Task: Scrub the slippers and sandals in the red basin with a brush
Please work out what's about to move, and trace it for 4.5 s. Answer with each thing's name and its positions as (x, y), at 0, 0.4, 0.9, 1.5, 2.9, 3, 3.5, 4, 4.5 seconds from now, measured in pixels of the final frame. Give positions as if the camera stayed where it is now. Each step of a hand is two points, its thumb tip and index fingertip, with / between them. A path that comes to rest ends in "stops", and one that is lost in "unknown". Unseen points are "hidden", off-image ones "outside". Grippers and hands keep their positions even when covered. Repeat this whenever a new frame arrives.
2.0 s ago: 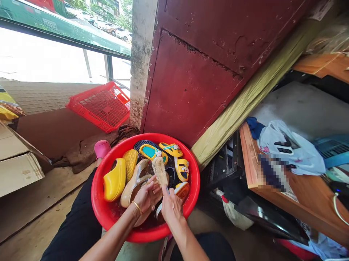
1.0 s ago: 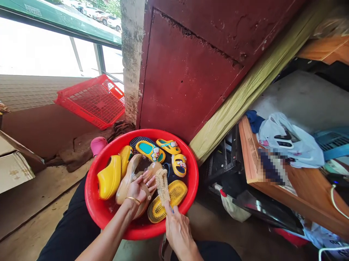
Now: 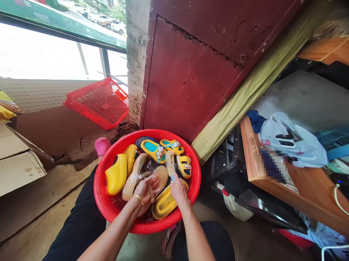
scrub brush with pale bristles: (171, 165) (166, 178) (164, 170) (158, 175) (161, 181) (160, 169) (159, 181) (163, 165) (170, 160)
left hand: (154, 177)/(156, 176) (161, 177)/(162, 175) (162, 181)/(163, 175) (158, 176)/(162, 172) (148, 170)/(158, 169) (148, 170)/(157, 170) (149, 170)/(159, 169) (159, 173)/(165, 173) (157, 173)/(162, 173)
right hand: (174, 183)/(174, 173) (175, 200)/(170, 189) (169, 189)/(168, 180) (164, 194)/(162, 184) (168, 204)/(165, 190) (169, 191)/(168, 180) (167, 204)/(165, 190) (168, 186)/(168, 176) (170, 181)/(171, 171)

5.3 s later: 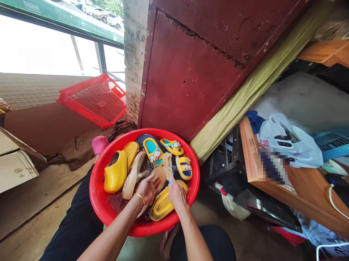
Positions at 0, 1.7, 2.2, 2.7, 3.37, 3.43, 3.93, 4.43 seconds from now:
scrub brush with pale bristles: (168, 167) (164, 174) (166, 167) (174, 166) (170, 164) (170, 166) (174, 160) (181, 160)
beige wedge sandal: (152, 188) hidden hidden hidden (144, 188) (144, 188) (148, 185) (157, 172)
right hand: (170, 188)/(170, 178) (172, 196)/(169, 184) (171, 190)/(170, 178) (174, 186)/(175, 176) (172, 183)/(172, 172) (171, 189)/(170, 178) (173, 182)/(174, 171) (179, 182)/(180, 171)

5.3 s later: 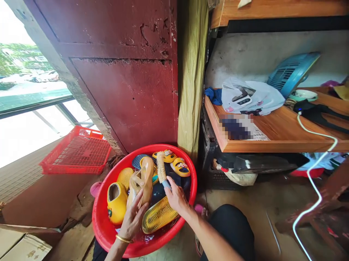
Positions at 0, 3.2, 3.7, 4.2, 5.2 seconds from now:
scrub brush with pale bristles: (161, 169) (155, 173) (154, 179) (158, 175) hidden
beige wedge sandal: (143, 186) hidden (144, 198) (147, 196) (144, 196)
right hand: (168, 189)/(167, 177) (162, 186)/(160, 179) (163, 194)/(160, 187) (163, 186)/(161, 180) unknown

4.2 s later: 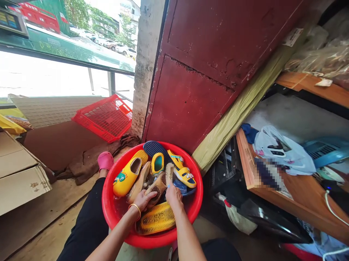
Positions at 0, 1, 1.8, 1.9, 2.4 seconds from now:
scrub brush with pale bristles: (170, 175) hidden (180, 170) (172, 171) (170, 171)
left hand: (157, 192)/(152, 194) (154, 193)/(151, 190) (149, 188)/(153, 195) stops

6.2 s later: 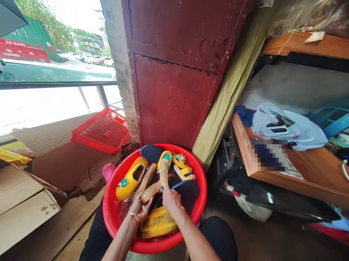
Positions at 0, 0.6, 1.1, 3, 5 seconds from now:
scrub brush with pale bristles: (164, 174) (163, 185) (164, 183) hidden (163, 181)
left hand: (144, 193)/(146, 189) (152, 194)/(150, 191) (158, 195)/(152, 186) (156, 193)/(151, 188) (153, 197)/(150, 188)
right hand: (165, 194)/(165, 183) (172, 202)/(168, 197) (171, 204)/(167, 194) unknown

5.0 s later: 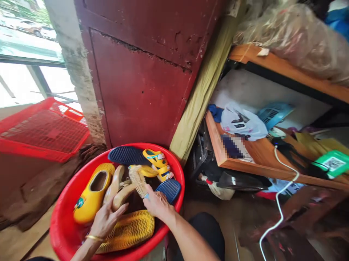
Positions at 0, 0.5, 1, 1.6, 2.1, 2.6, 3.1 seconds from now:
scrub brush with pale bristles: (140, 183) (133, 191) (132, 197) (132, 188) (133, 184) (150, 185) (134, 190)
beige wedge sandal: (124, 194) (114, 201) (117, 198) (120, 186) (130, 195) (133, 187) (128, 194)
left hand: (128, 204)/(124, 194) (111, 200)/(114, 187) (115, 202)/(118, 191) (126, 189)/(116, 180) (136, 208)/(139, 191) (135, 198)/(126, 180) (136, 204)/(133, 183)
right hand: (147, 201)/(147, 185) (148, 208)/(143, 193) (149, 211)/(142, 197) (149, 204)/(142, 189) (151, 203)/(137, 189) (152, 208)/(149, 196) (143, 209)/(139, 190)

